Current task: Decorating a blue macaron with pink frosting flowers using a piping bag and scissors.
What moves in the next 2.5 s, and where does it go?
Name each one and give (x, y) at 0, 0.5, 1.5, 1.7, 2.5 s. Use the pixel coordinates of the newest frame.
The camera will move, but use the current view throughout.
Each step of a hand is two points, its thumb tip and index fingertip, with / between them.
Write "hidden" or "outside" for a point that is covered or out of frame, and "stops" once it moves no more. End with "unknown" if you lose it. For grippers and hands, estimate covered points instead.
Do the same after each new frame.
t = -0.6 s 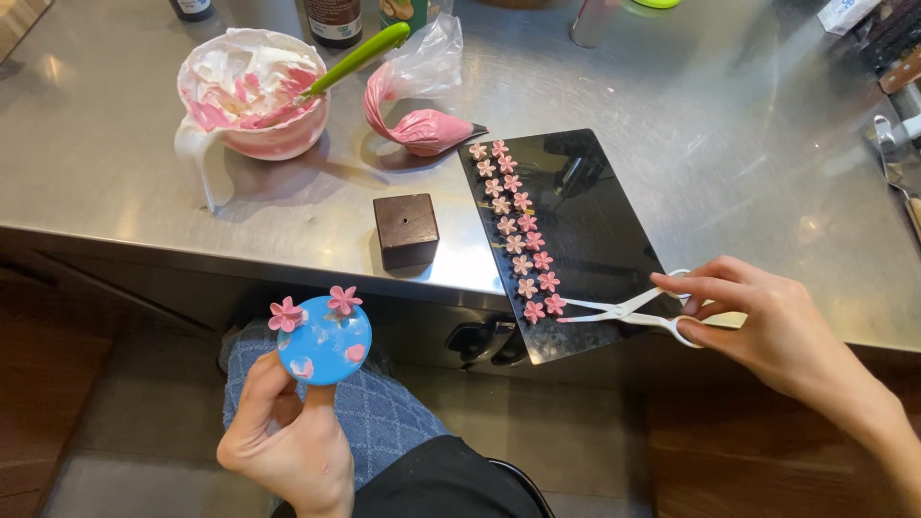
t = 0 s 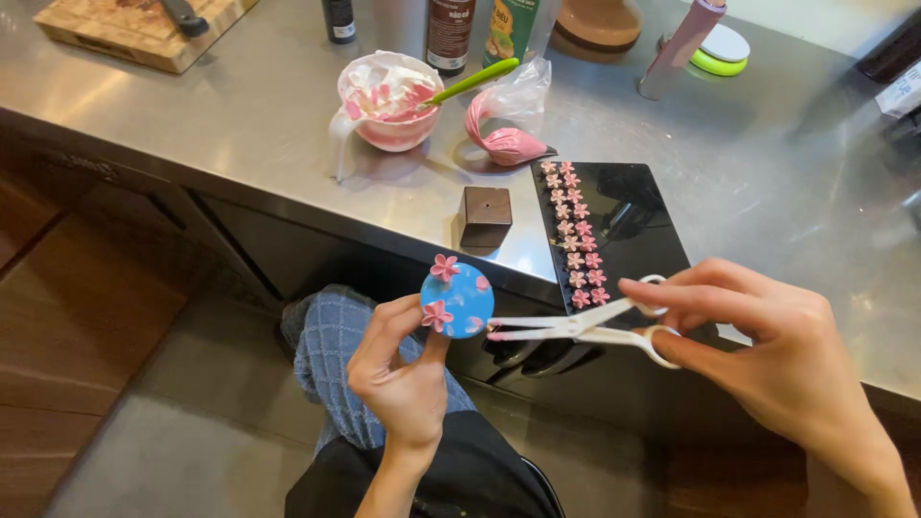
blue round flower nail: (458, 301) (500, 334) (441, 293) stops
white plastic scissors: (578, 327) (571, 342) (660, 335) stops
pink frosting flower: (436, 315) (481, 345) (599, 328) (590, 325) (588, 324)
pink frosting flower: (445, 268) (488, 297) (426, 262) stops
left hand: (449, 311)/(438, 306) (485, 344)/(478, 343) (438, 304)/(426, 297) stops
right hand: (654, 338)/(627, 292) (651, 357)/(618, 306) (713, 350)/(690, 313) (700, 345)/(675, 311) (710, 351)/(687, 314)

